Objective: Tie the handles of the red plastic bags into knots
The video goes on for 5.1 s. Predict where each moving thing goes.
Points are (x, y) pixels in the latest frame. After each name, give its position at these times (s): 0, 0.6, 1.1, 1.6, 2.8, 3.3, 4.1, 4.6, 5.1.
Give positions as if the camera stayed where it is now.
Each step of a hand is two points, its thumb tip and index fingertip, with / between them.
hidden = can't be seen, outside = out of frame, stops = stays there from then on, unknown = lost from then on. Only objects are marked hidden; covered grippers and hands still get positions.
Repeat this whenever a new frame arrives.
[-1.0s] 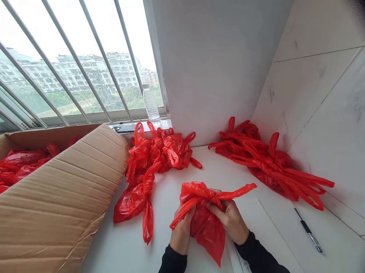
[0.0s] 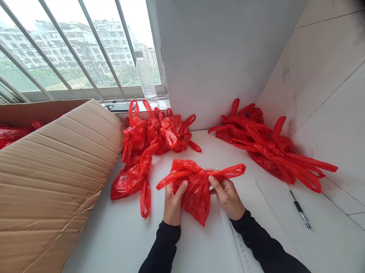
knotted red plastic bag: (194, 190) (190, 197) (184, 196) (157, 168) (155, 177) stops
knotted red plastic bag: (272, 162) (272, 162) (272, 162) (272, 162) (272, 162) (273, 155) (212, 178) (199, 180) (198, 175)
left hand: (185, 179)/(180, 170) (171, 177)/(175, 191) (177, 181)/(175, 178) (161, 173)/(155, 157) (182, 175)/(176, 160) (192, 186)/(192, 174) (203, 189)/(202, 186) (194, 184)/(192, 171) (203, 192)/(194, 171)
right hand: (211, 177)/(204, 170) (214, 177)/(203, 178) (198, 206)/(185, 193) (201, 196)/(190, 185) (223, 165)/(223, 159) (266, 157)/(268, 151) (229, 170)/(226, 164) (213, 181)/(213, 159) (208, 183)/(211, 162)

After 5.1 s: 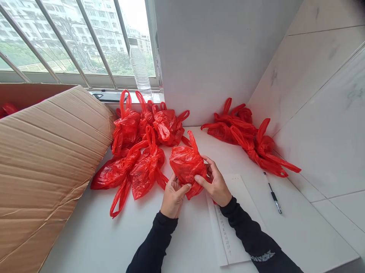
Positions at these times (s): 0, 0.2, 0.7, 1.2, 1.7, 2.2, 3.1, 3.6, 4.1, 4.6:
left hand: (192, 184)/(185, 165) (190, 185)/(185, 165) (188, 178)/(183, 164) (190, 181)/(184, 164) (186, 177)/(179, 164) (189, 180)/(181, 162) (192, 183)/(180, 161) stops
right hand: (197, 176)/(202, 156) (200, 173)/(203, 157) (197, 179)/(202, 157) (197, 177)/(200, 158) (196, 178)/(200, 159) (194, 182)/(201, 156) (196, 180)/(200, 157) (198, 178)/(200, 160) (193, 184)/(198, 159) (197, 179)/(200, 159)

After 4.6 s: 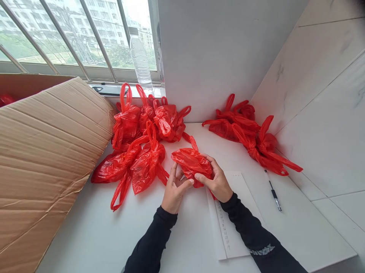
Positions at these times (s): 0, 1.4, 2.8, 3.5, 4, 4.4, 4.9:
knotted red plastic bag: (193, 165) (175, 168) (194, 172) (193, 174) (191, 176) (190, 178) (190, 180)
left hand: (194, 179)/(179, 157) (179, 172)/(185, 165) (190, 176)/(182, 161) (182, 171)/(185, 166) (188, 174)/(186, 165) (181, 172)/(180, 163) (180, 171)/(182, 163)
right hand: (198, 175)/(200, 155) (193, 182)/(193, 163) (198, 173)/(196, 169) (199, 174)/(198, 172) (201, 171)/(198, 172) (201, 176)/(199, 173) (201, 175)/(197, 173)

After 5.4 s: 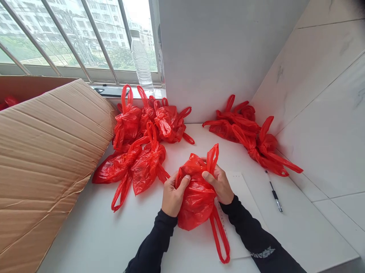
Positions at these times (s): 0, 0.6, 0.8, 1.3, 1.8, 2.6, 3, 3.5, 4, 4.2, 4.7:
knotted red plastic bag: (196, 192) (196, 194) (196, 195) (196, 197) (196, 191) (192, 180) (193, 182) (202, 175) (204, 171) stops
left hand: (189, 176)/(191, 172) (192, 177)/(193, 176) (193, 178)/(193, 177) (196, 180)/(194, 180) (194, 178)/(188, 169) (182, 172)/(174, 160) (181, 173)/(177, 163) (194, 180)/(193, 173) (203, 189)/(197, 168) (199, 184)/(193, 167) (196, 181)/(193, 174)
right hand: (205, 173)/(199, 163) (204, 169)/(201, 173) (199, 173)/(198, 168) (202, 170)/(200, 173) (208, 168)/(198, 162) (200, 170)/(199, 173) (198, 172)/(195, 169) (210, 163)/(206, 160) (210, 163)/(208, 159) (208, 164)/(207, 161) (210, 162)/(208, 158)

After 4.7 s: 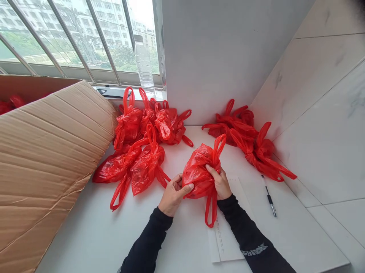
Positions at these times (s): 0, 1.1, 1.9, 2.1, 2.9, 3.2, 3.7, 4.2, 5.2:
knotted red plastic bag: (201, 172) (202, 174) (205, 176) (205, 176) (199, 175) (198, 176) (199, 177) (198, 179) (202, 176)
left hand: (193, 184)/(191, 177) (195, 186)/(189, 175) (201, 196)/(194, 171) (197, 187)/(195, 179) (199, 191)/(193, 175) (198, 189)/(193, 174) (201, 194)/(195, 174) (200, 192)/(197, 182) (192, 195)/(185, 176)
right hand: (208, 166)/(206, 161) (207, 168)/(206, 162) (211, 165)/(209, 162) (211, 165)/(207, 163) (206, 170)/(204, 163) (205, 171)/(203, 165) (203, 174)/(204, 163) (203, 174)/(202, 169) (206, 170)/(204, 165)

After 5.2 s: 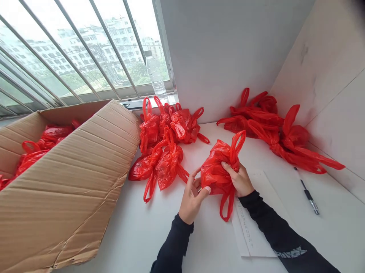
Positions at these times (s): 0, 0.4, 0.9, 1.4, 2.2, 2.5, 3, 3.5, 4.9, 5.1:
knotted red plastic bag: (218, 168) (194, 164) (185, 165) (186, 158) stops
knotted red plastic bag: (283, 152) (283, 152) (283, 152) (283, 152) (276, 132) (220, 163) (213, 173) (211, 170) (216, 176) (215, 175)
left hand: (211, 186)/(202, 169) (178, 184)/(174, 172) (172, 176)/(171, 163) (190, 178)/(192, 165) (200, 168)/(196, 158) (200, 167)/(205, 162) (204, 168)/(207, 164) (207, 172)/(204, 162) (203, 171)/(206, 168) (199, 168)/(207, 167)
right hand: (223, 162)/(221, 158) (195, 155)/(195, 150) (195, 160)/(195, 148) (195, 161)/(194, 151) (274, 131)/(274, 127) (234, 143)/(232, 145) (216, 164)/(214, 159) (216, 166)/(215, 159) (220, 162)/(219, 160) (220, 164)/(220, 163)

